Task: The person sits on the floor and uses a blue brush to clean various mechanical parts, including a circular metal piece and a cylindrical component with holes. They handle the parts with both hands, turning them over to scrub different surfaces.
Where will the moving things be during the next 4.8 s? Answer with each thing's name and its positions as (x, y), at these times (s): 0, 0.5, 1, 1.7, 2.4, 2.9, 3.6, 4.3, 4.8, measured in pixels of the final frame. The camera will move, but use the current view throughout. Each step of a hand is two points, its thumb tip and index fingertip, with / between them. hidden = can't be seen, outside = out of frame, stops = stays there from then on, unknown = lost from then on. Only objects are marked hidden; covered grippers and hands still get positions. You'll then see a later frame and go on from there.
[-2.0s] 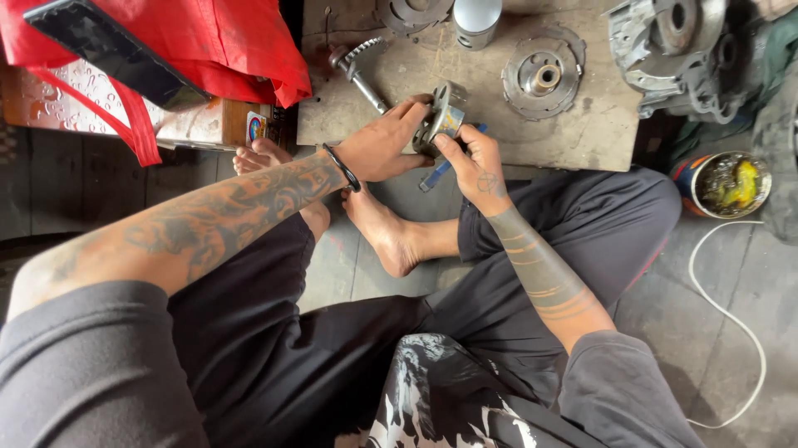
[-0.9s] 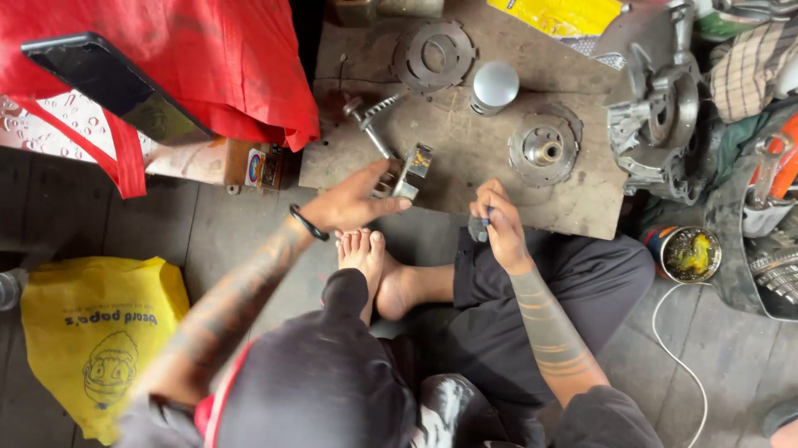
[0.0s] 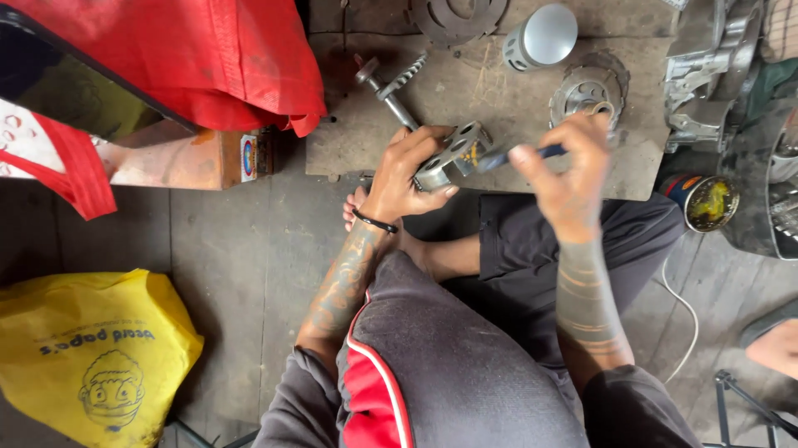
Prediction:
blue-handled wire brush: (539, 152) (534, 141) (522, 140) (528, 131) (541, 123) (543, 132) (549, 128) (529, 142) (532, 149)
right hand: (506, 145)/(543, 154) (496, 137)/(519, 145) (487, 142)/(508, 143) (481, 135)/(505, 136) (489, 127)/(511, 135) (494, 131)/(517, 141) (490, 132)/(515, 142) (481, 139)/(503, 148) (489, 147)/(514, 150)

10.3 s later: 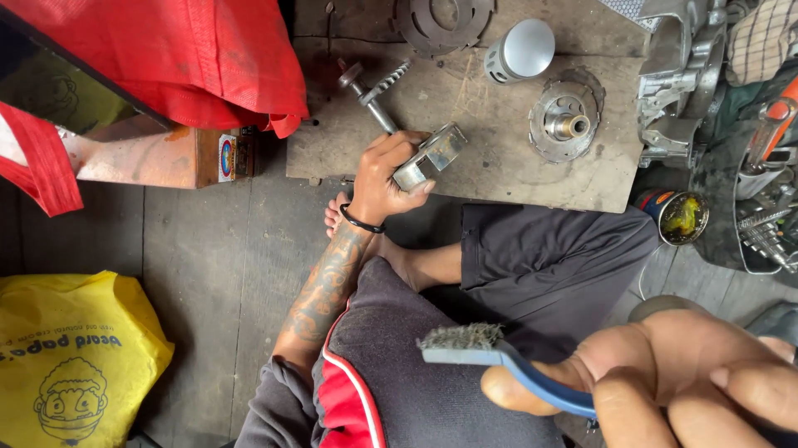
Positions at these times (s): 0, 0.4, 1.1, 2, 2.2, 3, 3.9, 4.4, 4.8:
blue-handled wire brush: hidden hidden (529, 123) (523, 140) (518, 138) (519, 137) (506, 157) (514, 152) (519, 149)

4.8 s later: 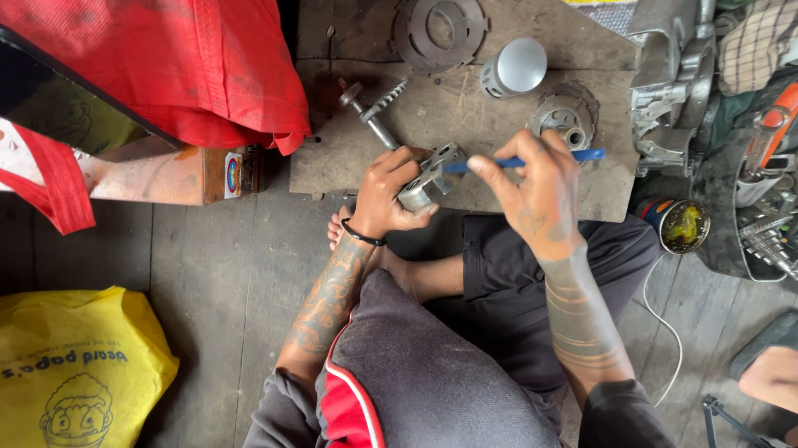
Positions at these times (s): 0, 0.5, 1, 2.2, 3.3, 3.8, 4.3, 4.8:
blue-handled wire brush: (520, 162) (516, 165) (511, 179) (526, 197) (519, 197) stops
thick round metal disc with holes: (431, 177) (431, 174) (434, 177) (449, 157) stops
left hand: (445, 210)/(417, 184) (443, 211)/(417, 184) (446, 213)/(418, 186) (459, 194)/(447, 166) stops
right hand: (467, 165)/(499, 162) (465, 167)/(497, 167) (463, 176)/(495, 175) (496, 182)/(515, 192) stops

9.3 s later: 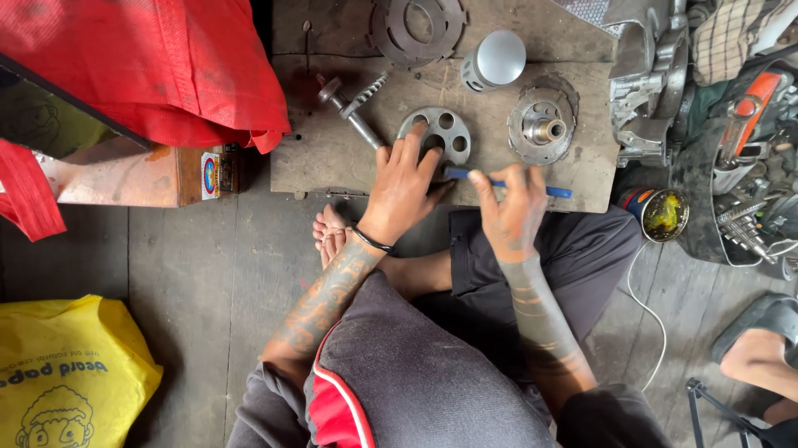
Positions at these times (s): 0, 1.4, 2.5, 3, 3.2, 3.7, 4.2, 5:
blue-handled wire brush: (505, 184) (493, 193) (483, 173) (504, 165) (508, 166) (524, 193) (520, 165) (517, 186)
thick round metal disc with holes: (434, 143) (434, 146) (435, 139) (435, 142) (434, 142) (442, 145) (449, 163) (444, 185)
left hand: (439, 187)/(437, 150) (400, 172)/(405, 137) (412, 169)/(407, 137) (410, 168)/(409, 140) (411, 163)/(408, 136) (434, 141)/(414, 114) (447, 175)/(446, 153) (437, 186)/(445, 172)
right hand: (468, 174)/(494, 182) (459, 182)/(484, 188) (447, 165)/(473, 168) (463, 154)/(488, 163) (470, 158)/(493, 166) (498, 177)/(515, 187) (507, 154)/(521, 165) (493, 169)/(516, 178)

